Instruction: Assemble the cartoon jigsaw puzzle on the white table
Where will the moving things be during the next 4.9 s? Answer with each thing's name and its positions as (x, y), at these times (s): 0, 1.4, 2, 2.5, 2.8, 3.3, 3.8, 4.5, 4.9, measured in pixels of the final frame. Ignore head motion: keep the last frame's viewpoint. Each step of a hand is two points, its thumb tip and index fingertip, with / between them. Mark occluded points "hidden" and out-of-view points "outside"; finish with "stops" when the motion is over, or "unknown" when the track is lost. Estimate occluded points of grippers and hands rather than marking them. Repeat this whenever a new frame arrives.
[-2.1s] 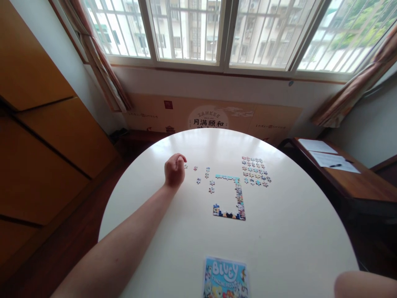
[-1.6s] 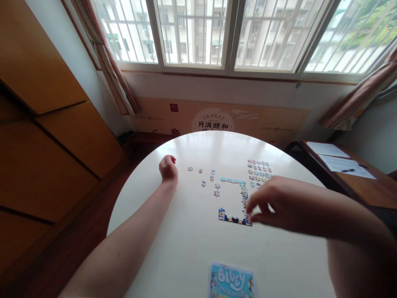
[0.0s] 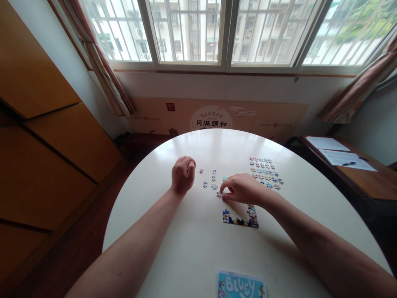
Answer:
light blue jigsaw piece: (214, 172) hidden (208, 173) (205, 175) (204, 175) (224, 180) stops
left hand: (191, 162)/(194, 170) (210, 178)/(217, 172) (205, 174)/(210, 174) (204, 175)/(206, 177) (203, 176)/(206, 178) (223, 181)/(226, 182) stops
right hand: (225, 196)/(222, 195) (236, 171)/(236, 174) (236, 172)/(236, 175) (234, 173)/(234, 177) (234, 171)/(231, 172) (233, 176)/(226, 179) (231, 179)/(226, 182) stops

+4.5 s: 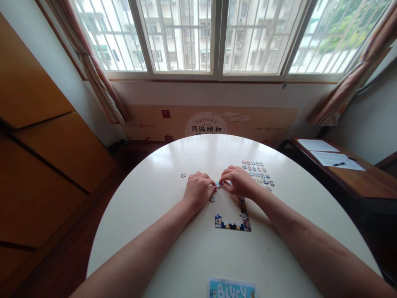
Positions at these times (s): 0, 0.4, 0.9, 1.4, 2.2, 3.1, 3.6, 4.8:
left hand: (215, 186)/(215, 187) (215, 186)/(218, 186) (216, 187)/(216, 189) (210, 185)/(214, 185) (217, 188)/(218, 187) (220, 188)/(221, 186) (217, 187)/(221, 186) (181, 170)/(181, 176)
right hand: (224, 184)/(219, 188) (222, 184)/(219, 187) (220, 186)/(220, 187) (220, 186)/(219, 187) (221, 185)/(220, 186) (223, 184)/(223, 186) (224, 184)/(223, 185) (226, 178)/(230, 187)

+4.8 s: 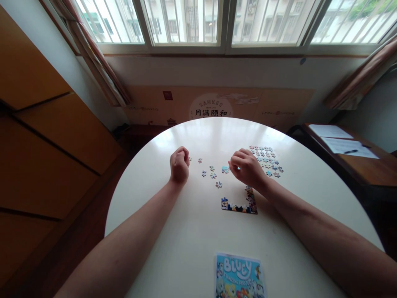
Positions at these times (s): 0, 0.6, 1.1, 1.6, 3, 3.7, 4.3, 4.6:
pastel multicolored jigsaw piece: (213, 175) (213, 175) (213, 175) (222, 181) (223, 179) (223, 175) (223, 173) (226, 176)
blue and pink jigsaw piece: (218, 185) (218, 185) (210, 185) stops
left hand: (186, 154)/(186, 160) (175, 149)/(180, 158) (174, 150)/(179, 158) (187, 153)/(191, 165) (220, 180)/(222, 178) (216, 173)/(223, 174) (216, 173)/(222, 175) (210, 167)/(219, 163)
right hand: (232, 162)/(236, 171) (226, 178)/(222, 186) (219, 178)/(213, 177) (230, 179)/(220, 182) (227, 180)/(226, 181) (226, 176)/(225, 174) (226, 174)/(222, 174) (239, 167)/(232, 166)

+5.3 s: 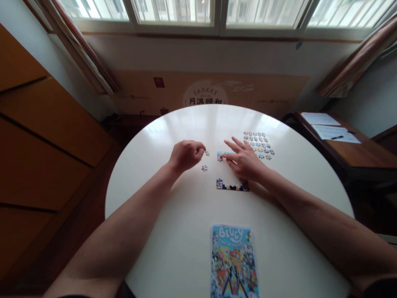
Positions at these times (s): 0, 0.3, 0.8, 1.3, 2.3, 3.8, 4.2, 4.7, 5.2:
green and yellow jigsaw piece: (207, 153) (207, 153) (207, 153) (207, 153) (210, 159) (217, 158) (216, 158) (217, 159) (220, 161)
left hand: (199, 148)/(204, 150) (199, 148)/(202, 152) (187, 141)/(186, 148) (194, 146)/(200, 146) (207, 159)/(209, 158) (214, 161)/(214, 163) (211, 160)/(215, 164) (205, 159)/(216, 162) (205, 157)/(217, 160)
right hand: (227, 159)/(221, 157) (231, 156)/(224, 152) (238, 154)/(242, 163) (240, 152)/(241, 164) (232, 157)/(219, 158) (229, 161)/(218, 165) (227, 163)/(217, 164) (229, 161)/(217, 163) (232, 157)/(220, 161)

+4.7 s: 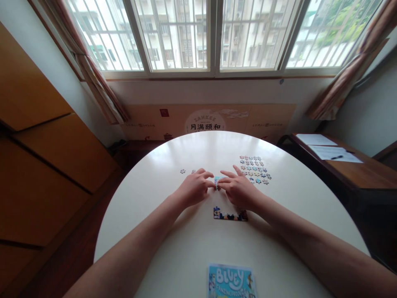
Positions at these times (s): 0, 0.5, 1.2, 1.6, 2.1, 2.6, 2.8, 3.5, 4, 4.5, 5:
left hand: (205, 187)/(216, 190) (205, 184)/(216, 187) (202, 181)/(216, 183) (192, 175)/(199, 179) (194, 181)/(199, 184) (188, 173)/(195, 176) (188, 171)/(194, 176) (182, 172)/(184, 169) (179, 174)/(184, 173) (181, 173)/(183, 173) (182, 176)/(182, 175)
right hand: (228, 189)/(216, 191) (231, 185)/(220, 189) (235, 178)/(224, 181) (240, 177)/(232, 183) (239, 179)/(231, 185) (233, 189)/(225, 189) (231, 193)/(229, 196) (228, 192)/(224, 198) (229, 186)/(225, 193) stops

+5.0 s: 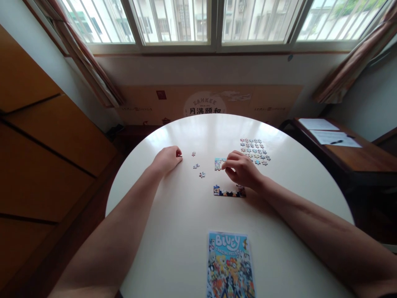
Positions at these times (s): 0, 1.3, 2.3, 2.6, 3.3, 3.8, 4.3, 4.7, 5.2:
dark patterned jigsaw piece: (181, 156) (216, 170) stops
left hand: (181, 158)/(181, 157) (206, 166)/(216, 168) (213, 168)/(217, 171) (210, 167)/(217, 171) (204, 166)/(218, 172) (207, 168)/(220, 173) (199, 158)/(208, 162) (183, 152)/(191, 153) (183, 155)/(188, 160)
right hand: (227, 167)/(223, 173) (218, 172)/(218, 173) (218, 174)/(217, 176) (220, 173)/(216, 176) (231, 166)/(221, 172) (227, 169)/(220, 175) (227, 170)/(222, 174) (236, 162)/(234, 173) (238, 163)/(235, 173)

